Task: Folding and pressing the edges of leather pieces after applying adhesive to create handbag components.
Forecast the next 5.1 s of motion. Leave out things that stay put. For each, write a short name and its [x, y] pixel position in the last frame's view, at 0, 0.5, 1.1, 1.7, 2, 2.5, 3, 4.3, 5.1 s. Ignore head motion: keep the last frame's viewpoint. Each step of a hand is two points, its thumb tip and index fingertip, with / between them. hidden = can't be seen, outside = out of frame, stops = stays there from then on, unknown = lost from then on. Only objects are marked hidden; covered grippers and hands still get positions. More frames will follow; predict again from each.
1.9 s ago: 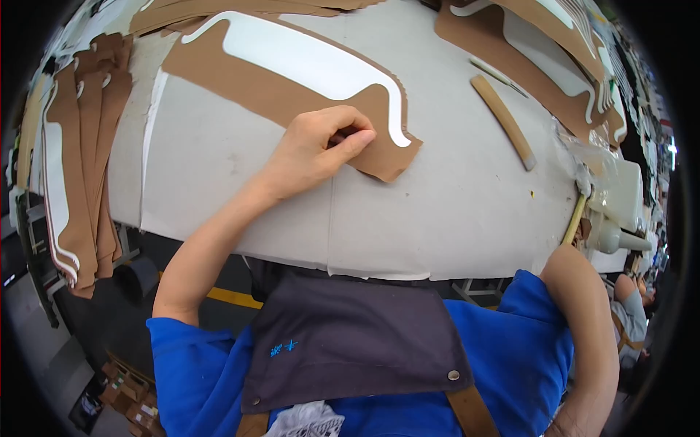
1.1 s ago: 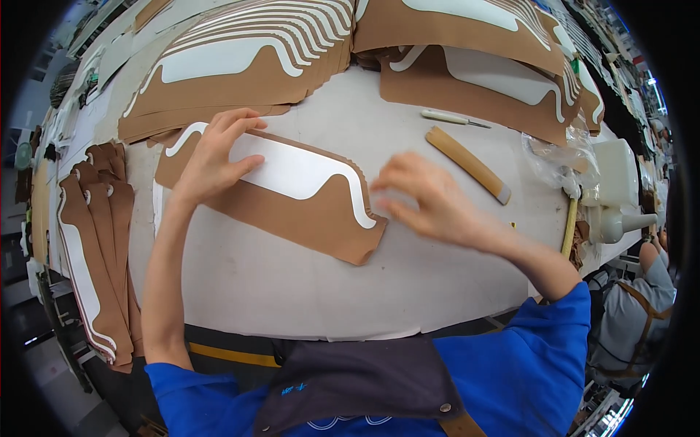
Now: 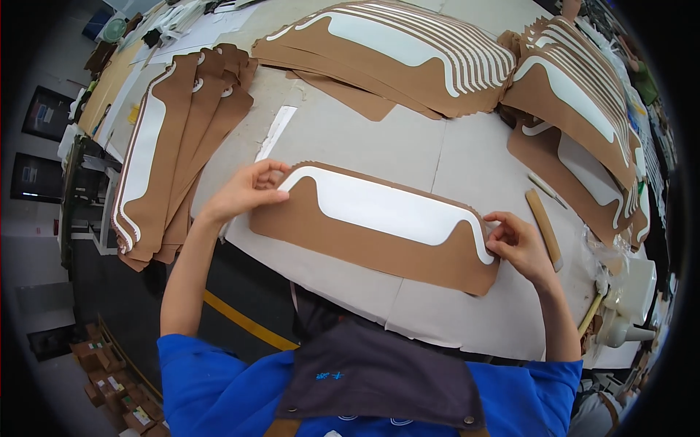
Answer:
brown leather piece with white backing: [374, 224] [373, 232] [371, 239] [359, 234] [356, 235] [347, 234] [347, 236] [378, 231] [401, 243]
left hand: [288, 194]/[289, 180] [288, 213]/[285, 205] [286, 214]/[286, 206] [279, 216]/[277, 206] [285, 234]/[281, 219] [286, 233]/[282, 215] [283, 234]/[285, 206] [271, 236]/[280, 216] [471, 242]/[483, 235]
right hand: [489, 245]/[485, 226] [393, 209]/[381, 192] [305, 199]/[300, 200] [303, 209]/[296, 208] [306, 208]/[297, 209] [316, 217]/[297, 213] [316, 214]/[297, 206] [356, 180]/[321, 169] [480, 265]/[497, 246]

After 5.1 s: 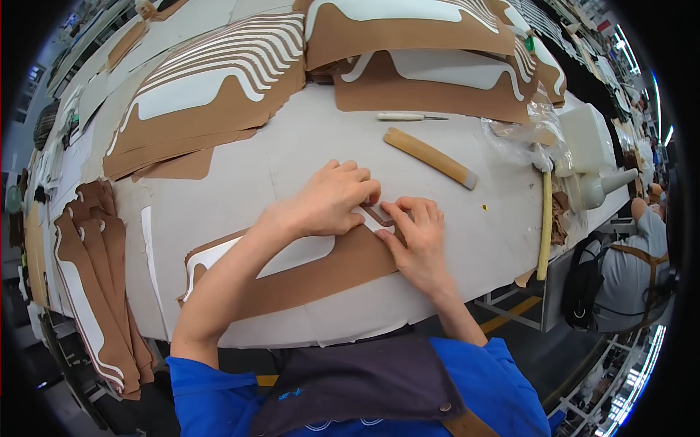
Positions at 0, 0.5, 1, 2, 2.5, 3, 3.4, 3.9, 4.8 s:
brown leather piece with white backing: [290, 264] [298, 264] [301, 262] [292, 259] [289, 259] [295, 261] [277, 278] stops
flat bamboo folding tool with gray tape: [432, 157] [432, 157] [432, 157] [432, 157] [432, 157] [427, 154] [424, 224] [428, 260] [414, 224]
left hand: [358, 220]/[366, 205] [362, 226]/[366, 221] [358, 225]/[370, 225] [343, 233]/[351, 224] [342, 232]/[365, 208] [372, 249]/[389, 231] [353, 315]/[366, 302] [357, 296]/[355, 268] [360, 295]/[355, 265]
right hand: [383, 233]/[386, 206] [386, 231]/[383, 224] [391, 230]/[384, 230] [383, 235]/[368, 211] [383, 244]/[372, 218] [424, 170]/[419, 147] [409, 241]/[391, 223] [407, 286]/[389, 266] [397, 256]/[376, 246]

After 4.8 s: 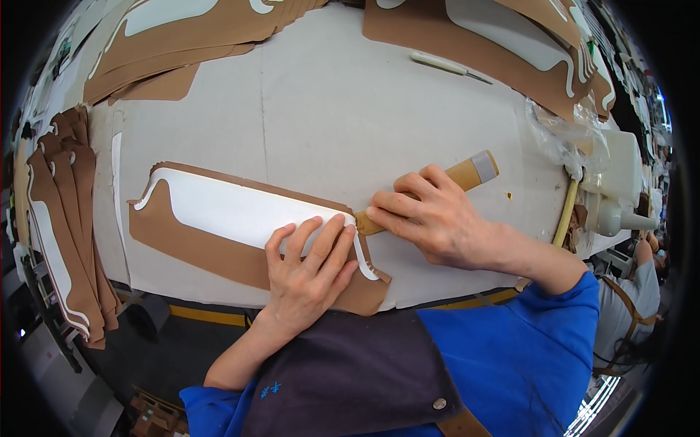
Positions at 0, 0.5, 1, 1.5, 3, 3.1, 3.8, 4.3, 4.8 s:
flat bamboo folding tool with gray tape: [431, 194] [426, 181] [403, 152] [373, 140] [211, 114] [205, 114] [171, 112] [153, 113] [132, 124]
left hand: [347, 262]/[349, 228] [349, 264]/[344, 228] [348, 264]/[340, 230] [344, 261]/[331, 228] [339, 263]/[331, 229] [340, 264]/[332, 230] [218, 212]/[188, 188] [222, 211]/[185, 186] [217, 212]/[184, 191]
right hand: [401, 227]/[380, 210] [398, 226]/[379, 209] [389, 211]/[379, 202] [368, 204]/[364, 196] [234, 158]/[211, 160] [229, 156]/[207, 159] [207, 139]/[183, 154] [192, 135]/[174, 152] [174, 143]/[167, 158]

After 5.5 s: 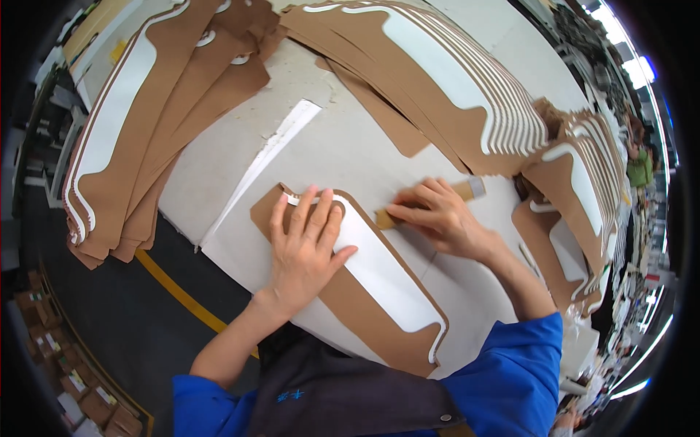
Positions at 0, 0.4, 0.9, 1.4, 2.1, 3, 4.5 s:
brown leather piece with white backing: [359, 279] [361, 278] [223, 144] [146, 119] stops
brown leather piece with white backing: [421, 66] [421, 66] [421, 66] [421, 66] [430, 70] [413, 237] [436, 286]
flat bamboo folding tool with gray tape: [432, 203] [510, 309] [494, 315] [510, 308] hidden [511, 306] [511, 306]
left hand: [350, 247]/[337, 211] [363, 258]/[385, 227] [155, 149]/[151, 145] [372, 114]/[375, 102] [427, 75]/[428, 77] [468, 254]/[468, 241] [460, 299]/[465, 298]
right hand: [412, 228]/[391, 214] [514, 290]/[521, 268] [490, 303]/[500, 284] [493, 294]/[506, 280] [457, 157]/[464, 144] [481, 259]/[448, 261] [461, 311]/[464, 309]

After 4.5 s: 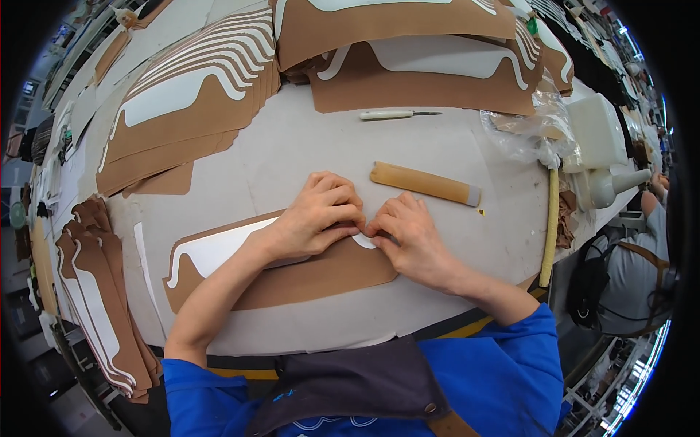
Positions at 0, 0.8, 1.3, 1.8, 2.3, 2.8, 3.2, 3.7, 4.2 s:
brown leather piece with white backing: [279, 261] [277, 259] [274, 263] [246, 269] [236, 275] [256, 274] [258, 271] [250, 286] [243, 285]
left hand: [355, 233]/[356, 228] [340, 230]/[358, 234] [337, 242]/[343, 228] [329, 252]/[340, 231] [186, 297]/[169, 281] [183, 326]/[190, 310] [199, 294]/[198, 288] stops
right hand: [376, 239]/[373, 236] [390, 252]/[374, 240] [390, 255]/[367, 228] [396, 252]/[371, 233] [348, 259]/[310, 252] [232, 275]/[220, 266] [233, 277]/[219, 270] [195, 277]/[189, 277] [205, 274]/[203, 281]

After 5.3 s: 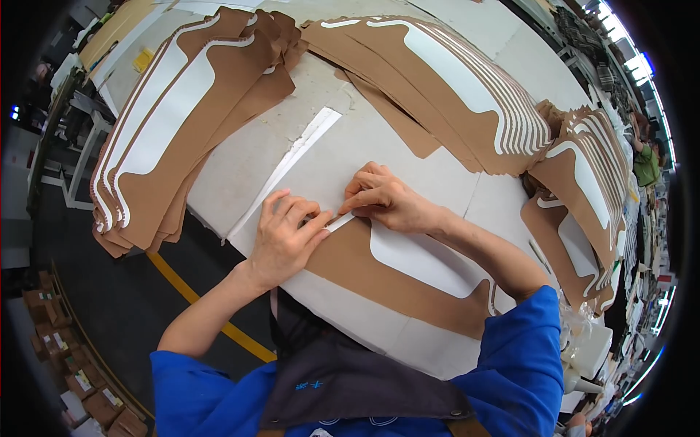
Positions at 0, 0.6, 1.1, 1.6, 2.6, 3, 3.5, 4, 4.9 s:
brown leather piece with white backing: [407, 269] [406, 274] [416, 272] [401, 291] [399, 292] [399, 292] [399, 293] [393, 293] [389, 292]
flat bamboo folding tool with gray tape: hidden hidden [522, 301] [501, 335] [507, 321] [510, 315] [510, 303] [511, 291] [506, 270]
left hand: [323, 233]/[327, 216] [310, 235]/[324, 226] [430, 293]/[446, 281] [421, 318]/[434, 305] [434, 326]/[457, 308] [434, 327]/[456, 308] [433, 328]/[453, 308] stops
right hand: [360, 216]/[342, 216] [369, 235]/[344, 220] [508, 300]/[521, 283] [472, 336]/[478, 316] [475, 329]/[479, 310] [476, 324]/[479, 305] [477, 318]/[477, 303] [480, 313]/[477, 299] [478, 302]/[475, 295]

